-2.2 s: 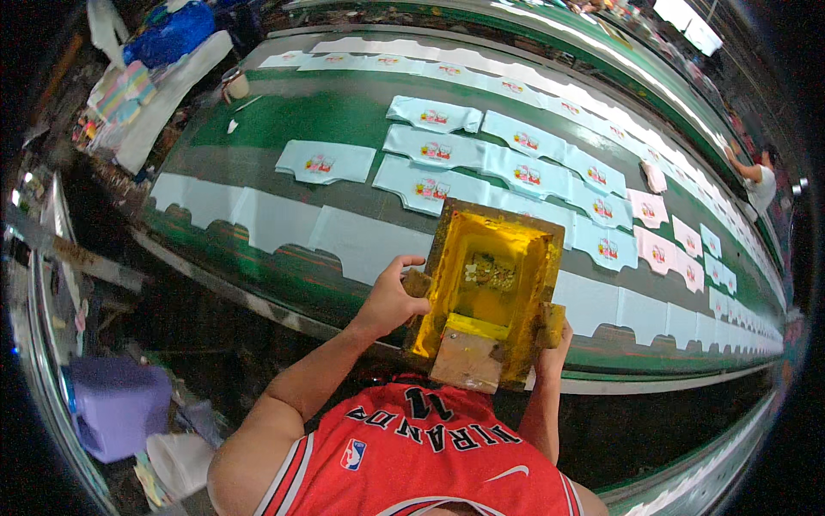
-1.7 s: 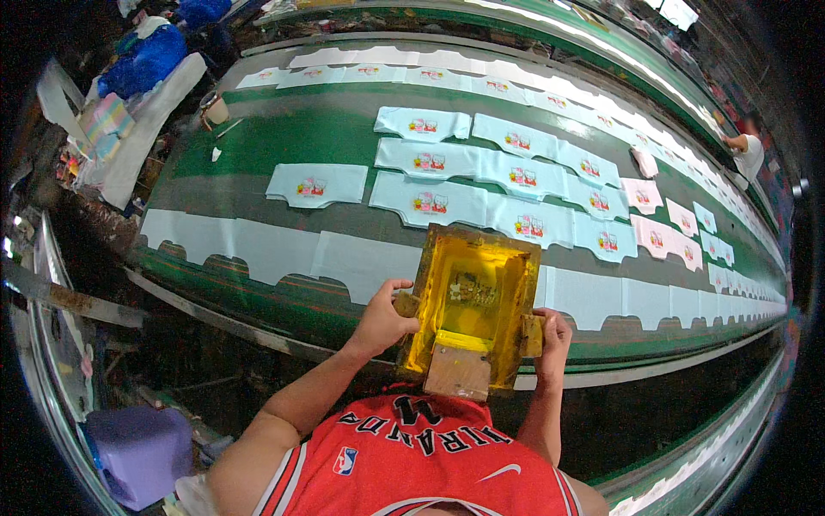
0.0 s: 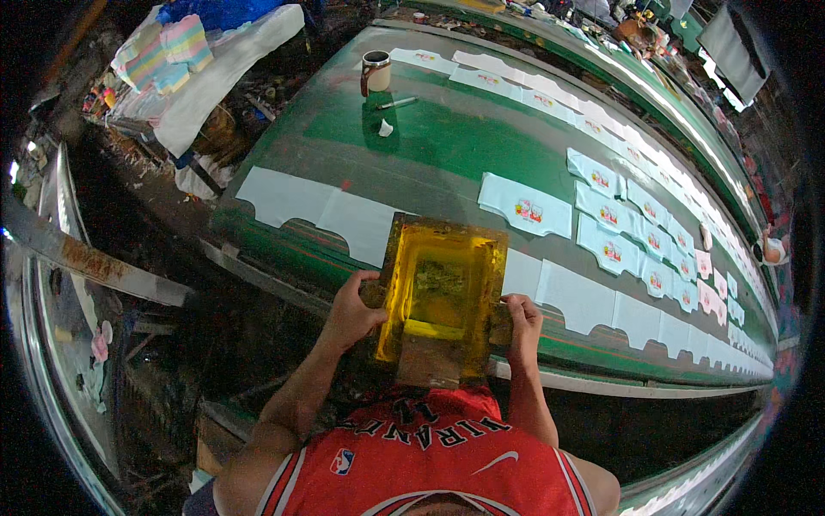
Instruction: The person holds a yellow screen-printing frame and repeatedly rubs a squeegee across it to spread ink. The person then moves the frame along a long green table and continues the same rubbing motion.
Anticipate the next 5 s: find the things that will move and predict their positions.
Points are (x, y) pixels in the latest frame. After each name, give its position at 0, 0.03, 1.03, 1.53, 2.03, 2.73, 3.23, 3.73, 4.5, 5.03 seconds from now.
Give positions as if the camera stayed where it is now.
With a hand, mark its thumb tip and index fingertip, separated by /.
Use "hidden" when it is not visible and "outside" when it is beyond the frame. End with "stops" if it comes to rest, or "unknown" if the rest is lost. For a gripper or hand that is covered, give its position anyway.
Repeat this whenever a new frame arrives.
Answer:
yellow screen-printing frame: (441, 297) (438, 296) (369, 229) (358, 222) (360, 217) (264, 202) (251, 223) (280, 218) (257, 209) (228, 178)
wooden squeegee: (429, 357) (426, 357) (362, 282) (348, 272) (335, 265) (231, 241) (218, 255) (243, 258) (220, 237) (197, 200)
left hand: (389, 315)/(375, 275) (385, 315)/(372, 274) (324, 244)/(319, 217) (311, 236)/(309, 209) (312, 224)/(316, 197) (231, 199)/(243, 177) (223, 212)/(238, 190) (241, 216)/(254, 190) (229, 199)/(244, 180) (210, 168)/(225, 152)
right hand: (514, 297)/(505, 303) (511, 297)/(501, 303) (434, 225)/(427, 233) (423, 218)/(416, 225) (420, 225)/(414, 231) (302, 222)/(300, 226) (282, 254)/(282, 257) (318, 249)/(318, 252) (278, 241)/(279, 243) (239, 207)/(241, 210)

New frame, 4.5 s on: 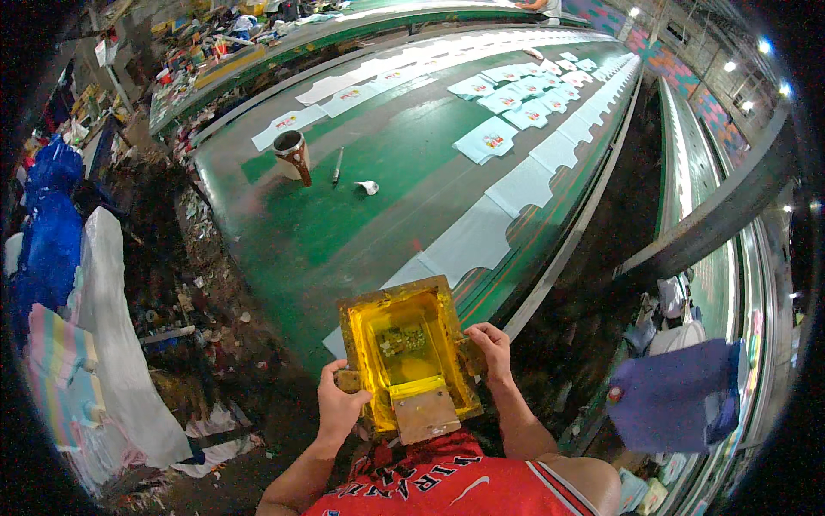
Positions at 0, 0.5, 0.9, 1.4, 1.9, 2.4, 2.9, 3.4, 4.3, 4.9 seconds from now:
yellow screen-printing frame: (409, 352) (327, 387) (318, 368) (339, 334) (313, 290) (316, 252) (327, 253) stops
wooden squeegee: (424, 412) (335, 443) (325, 424) (341, 394) (300, 344) (297, 296) (306, 290) (289, 278) (300, 269) (304, 249)
left hand: (368, 391)/(346, 363) (287, 411)/(272, 382) (279, 393)/(266, 362) (295, 358)/(284, 325) (270, 301)/(268, 271) (279, 255)/(282, 230) (292, 249)/(296, 226) (291, 246)/(295, 224) (293, 232)/(295, 227) (292, 227)/(294, 227)
right hand: (471, 330)/(465, 334) (395, 375)/(392, 377) (391, 361)/(385, 363) (412, 335)/(409, 332) (369, 308)/(378, 298) (358, 272)/(377, 269) (361, 274)/(379, 274) (283, 300)/(295, 276) (304, 284)/(305, 269) (308, 263)/(310, 249)

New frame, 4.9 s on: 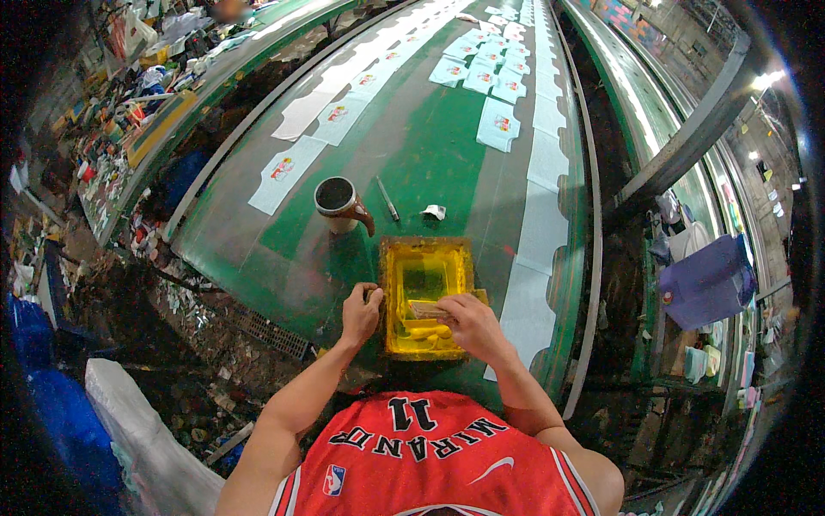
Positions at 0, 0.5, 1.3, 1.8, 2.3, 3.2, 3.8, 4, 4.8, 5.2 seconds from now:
wooden squeegee: (433, 310) (429, 305) (430, 303) (421, 260) (417, 261) (415, 349) (411, 340) (413, 338) (436, 270) (437, 339)
right hand: (446, 321)/(441, 307) (442, 316)/(436, 300) (442, 313)/(434, 296) (434, 268)/(425, 256) (427, 267)/(417, 256) (428, 360)/(416, 347) (424, 351)/(414, 337) (427, 348)/(416, 334) (445, 278)/(441, 269) (449, 352)/(441, 338)

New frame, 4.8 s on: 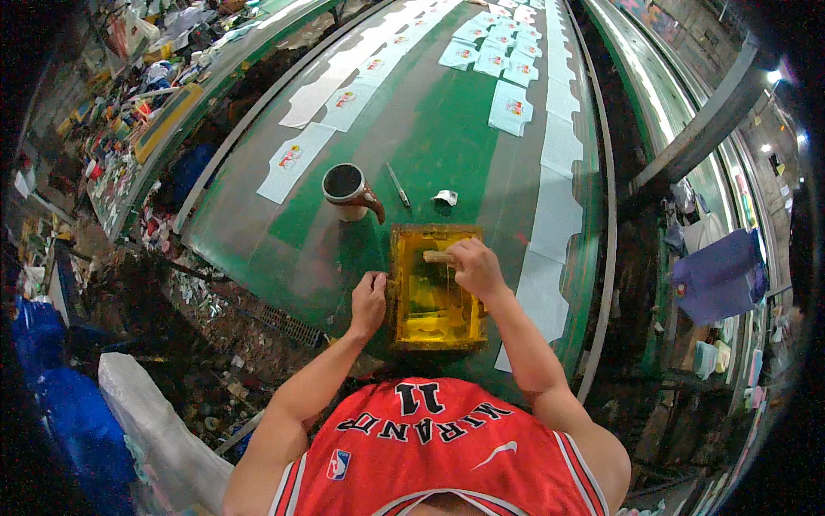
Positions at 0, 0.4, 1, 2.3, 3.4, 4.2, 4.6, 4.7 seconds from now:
wooden squeegee: (446, 257) (447, 328) (442, 317) (444, 248) (442, 292) (418, 276) (423, 325) (428, 309)
right hand: (456, 265)/(451, 256) (459, 341)/(452, 327) (454, 331)/(448, 314) (457, 258)/(451, 246) (454, 307)/(450, 293) (434, 287)/(427, 279) (440, 331)/(429, 321) (447, 315)/(437, 306)

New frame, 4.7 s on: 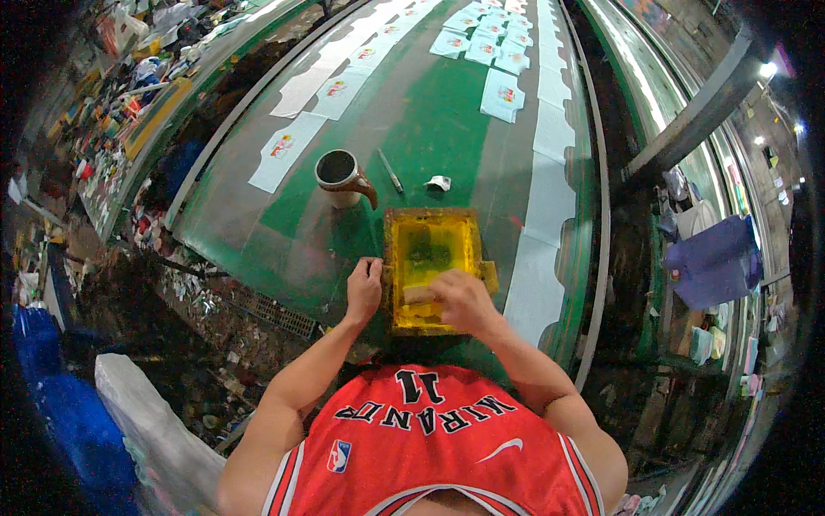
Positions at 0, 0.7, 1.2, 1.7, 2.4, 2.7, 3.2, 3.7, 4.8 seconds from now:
yellow screen-printing frame: (433, 268) (435, 271) (432, 268) (434, 268) (435, 274) (444, 261) stops
wooden squeegee: (425, 294) (434, 312) (436, 322) (435, 323) (437, 326) (441, 321) (434, 322) (435, 324) (439, 330)
small white rag: (438, 183) (438, 183) (438, 183) (432, 190) (465, 241) (449, 257) (449, 238) hidden hidden
left hand: (377, 259)/(378, 262) (379, 260)/(378, 263) (398, 281)/(379, 260) (399, 283)/(379, 262) (396, 286)/(381, 269) (404, 271)/(390, 251) (402, 273)/(389, 250) (405, 275)/(393, 254) (405, 278)/(394, 256)
right hand: (445, 300)/(435, 290) (446, 324)/(439, 310) (468, 272)/(469, 258) (439, 191)/(432, 185) (474, 241)/(465, 230) (456, 259)/(449, 250) (461, 244)/(454, 236) (436, 253)/(435, 251) (435, 254)/(428, 243)

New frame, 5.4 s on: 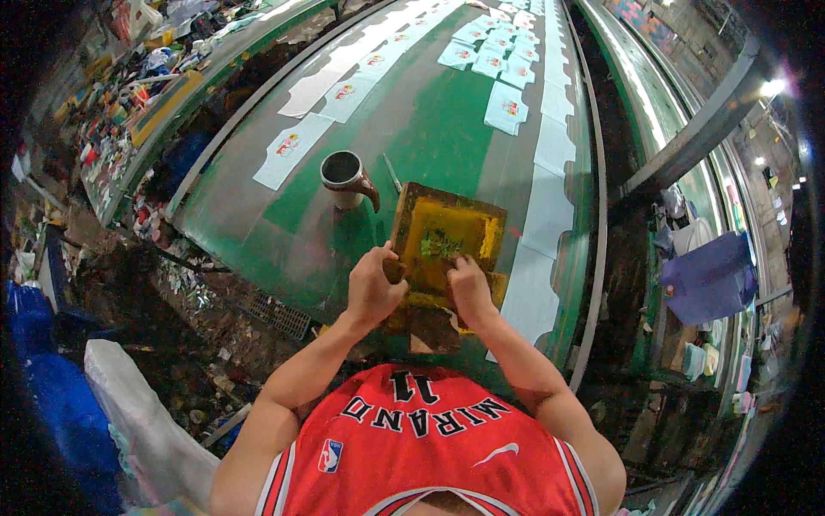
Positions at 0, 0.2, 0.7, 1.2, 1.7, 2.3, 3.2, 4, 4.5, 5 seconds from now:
yellow screen-printing frame: (445, 261) (442, 260) (443, 254) (450, 266) (463, 270) (467, 260) (446, 257) (436, 255) (427, 235) (329, 200)
wooden squeegee: (433, 328) (434, 328) (428, 336) (433, 345) (439, 347) (452, 338) (438, 335) (434, 332) (430, 320) (367, 266)
left hand: (402, 278)/(390, 256) (403, 279)/(388, 257) (378, 274)/(363, 247) (387, 284)/(372, 257) (397, 283)/(385, 255) (404, 273)/(391, 245) (388, 275)/(370, 249) (378, 280)/(362, 255) (365, 262)/(346, 238) (281, 246)/(258, 234)
right hand: (458, 285)/(452, 276) (455, 270)/(448, 258) (526, 249)/(526, 238) (491, 253)/(487, 241) (479, 262)/(471, 251) (488, 255)/(476, 244) (513, 239)/(493, 227) (513, 234)/(489, 222) (518, 253)/(480, 247) (422, 307)/(439, 280)

